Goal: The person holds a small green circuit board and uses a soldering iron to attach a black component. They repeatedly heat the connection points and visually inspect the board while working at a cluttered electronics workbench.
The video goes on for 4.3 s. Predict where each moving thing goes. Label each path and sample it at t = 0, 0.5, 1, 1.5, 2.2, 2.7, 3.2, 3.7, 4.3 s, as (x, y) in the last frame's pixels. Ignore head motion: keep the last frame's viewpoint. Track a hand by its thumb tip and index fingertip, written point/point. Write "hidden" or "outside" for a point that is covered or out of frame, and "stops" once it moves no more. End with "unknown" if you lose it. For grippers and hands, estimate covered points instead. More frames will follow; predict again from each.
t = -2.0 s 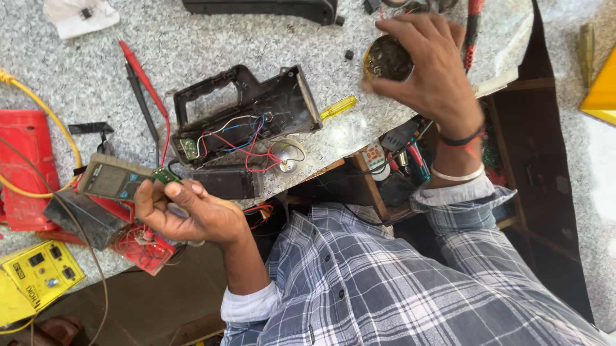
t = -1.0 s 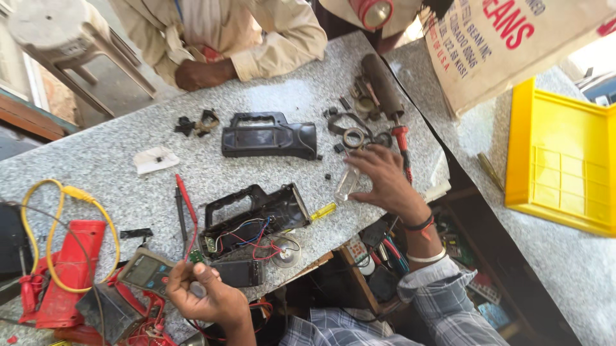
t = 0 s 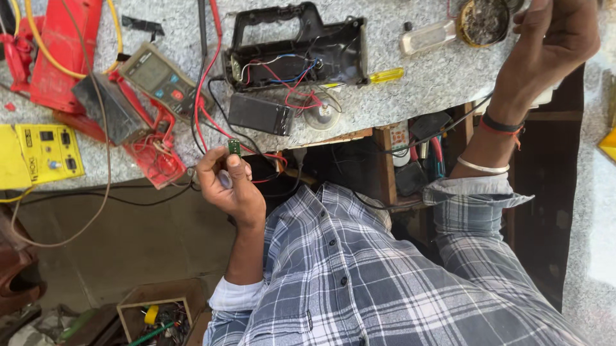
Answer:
small green circuit board: (234, 148) (242, 148) (271, 125) (268, 136) (244, 128) (244, 128) (255, 123) (280, 123) (282, 128)
small black component: hidden hidden hidden hidden hidden hidden (366, 62) (376, 89) (377, 112)
small white solder wire tube: (224, 179) (232, 180) (256, 156) (252, 167) (229, 159) (227, 159) (234, 155) (255, 156) (258, 161)
left hand: (235, 157)/(224, 151) (242, 158)/(234, 150) (268, 136)/(261, 125) (265, 146)/(258, 136) (241, 138)/(234, 130) (241, 138)/(234, 131) (252, 135)/(245, 127) (276, 135)/(270, 128) (279, 139)/(273, 132)
right hand: outside/(532, 1) (372, 86)/(388, 16) (363, 92)/(383, 19) (375, 67)/(382, 58) (345, 65)/(340, 59) (326, 64)/(322, 50) (373, 60)/(375, 13) (385, 94)/(380, 73) (377, 117)/(385, 68)

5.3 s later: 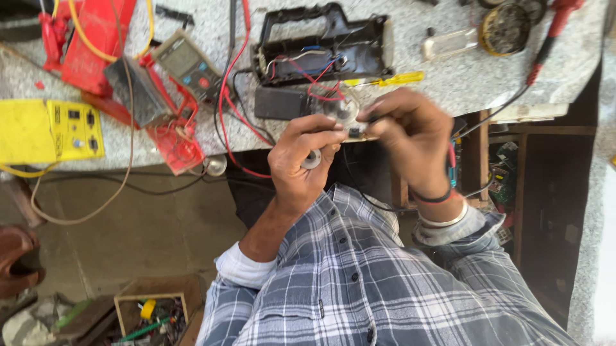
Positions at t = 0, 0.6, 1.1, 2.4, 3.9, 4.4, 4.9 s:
small white solder wire tube: (311, 159) hidden hidden (228, 259) (213, 230) (202, 234) hidden
left hand: (338, 138)/(337, 132) (330, 119)/(346, 125) (230, 143)/(235, 143) (227, 242)/(232, 241) (213, 218)/(209, 221) (196, 214)/(197, 216) (284, 198)/(277, 198)
right hand: (377, 123)/(380, 112) (347, 133)/(354, 124) (501, 117)/(515, 112) (320, 223)/(317, 217) (211, 163)/(219, 169) (233, 204)/(235, 203) (299, 199)/(302, 195)

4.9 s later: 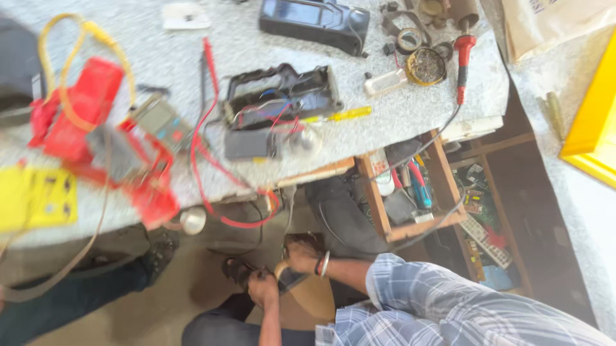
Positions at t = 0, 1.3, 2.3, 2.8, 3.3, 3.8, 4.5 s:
small green circuit board: hidden (287, 251) (284, 213) (287, 208) (284, 223) (293, 230) (301, 230)
small black component: hidden hidden (331, 192) (332, 195) (333, 197) (315, 223) (315, 224)
small white solder wire tube: hidden hidden (261, 233) (270, 231) (259, 238) (265, 244) (268, 249)
left hand: (265, 257)/(259, 258) (287, 255)/(289, 261) (276, 218)/(282, 214) (296, 217)/(289, 199) (271, 227)/(284, 209) (293, 243)/(291, 217) (306, 239)/(294, 218)
right hand: (281, 255)/(284, 251) (283, 248)/(282, 251) (333, 192)/(332, 180) (296, 213)/(300, 201) (335, 199)/(337, 188) (312, 232)/(322, 215) (319, 236)/(322, 216)

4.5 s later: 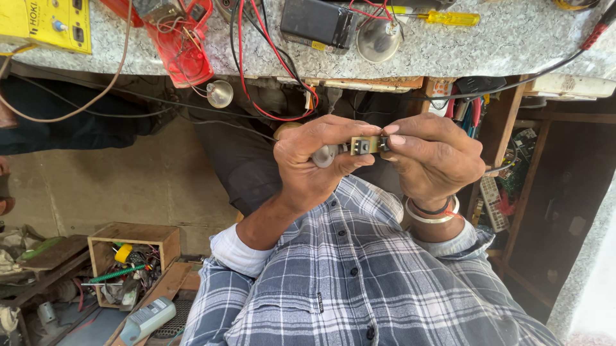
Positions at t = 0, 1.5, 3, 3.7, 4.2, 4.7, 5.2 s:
small green circuit board: (367, 145) (368, 158) (368, 112) (400, 132) (421, 138) (422, 126) (436, 103)
small black component: (383, 143) (381, 159) (378, 106) (408, 129) hidden hidden hidden
small white solder wire tube: (324, 155) (324, 161) (328, 128) (369, 150) (393, 151) (384, 131) (399, 105)
left hand: (371, 157)/(366, 130) (374, 171)/(370, 145) (368, 112)/(370, 101) (407, 134)/(405, 123) (433, 142)/(431, 130) (423, 124)/(423, 116) (428, 102)/(434, 99)
right hand: (383, 158)/(395, 137) (374, 169)/(392, 155) (387, 114)/(390, 101) (415, 135)/(414, 124) (428, 139)/(435, 136) (420, 145)/(430, 122) (443, 112)/(447, 97)

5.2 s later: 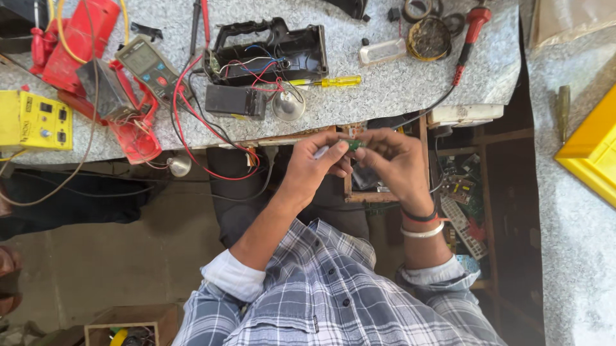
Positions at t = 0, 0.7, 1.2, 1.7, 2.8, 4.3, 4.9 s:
small green circuit board: (351, 145) (344, 108) (352, 113) (351, 115) (350, 110) (347, 106) (347, 104)
red-handled soldering iron: (476, 22) (476, 22) (476, 22) (476, 22) (476, 22) (498, 58) (469, 33)
small white solder wire tube: (321, 152) (321, 144) (334, 127) (326, 119) (328, 115) (322, 111) (324, 111)
left hand: (342, 146)/(350, 143) (340, 133)/(334, 121) (349, 117)/(344, 98) (350, 115)/(350, 100) (347, 113)/(351, 104) (342, 108)/(344, 102) (345, 106)/(347, 100)
right hand: (359, 151)/(360, 139) (350, 115)/(354, 101) (356, 123)/(359, 108) (357, 124)/(363, 111) (363, 112)/(367, 98) (471, 59)/(493, 54) (477, 62)/(469, 60)

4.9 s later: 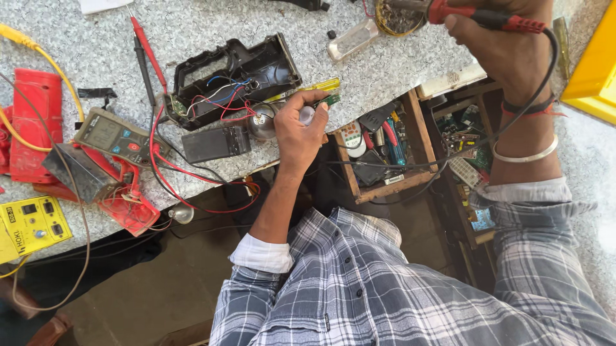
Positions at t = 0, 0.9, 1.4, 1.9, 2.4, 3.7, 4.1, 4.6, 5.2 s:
red-handled soldering iron: (450, 12) (442, 116) (410, 132) (416, 129) (412, 129) (403, 116) (402, 116) (402, 117) (413, 127)
right hand: (460, 24)/(451, 23) (451, 136)/(455, 114) (415, 151)/(421, 132) (419, 149)/(428, 130) (420, 145)/(425, 124) (416, 129)/(416, 111) (414, 131)/(415, 113) (415, 129)/(414, 114) (424, 142)/(428, 124)

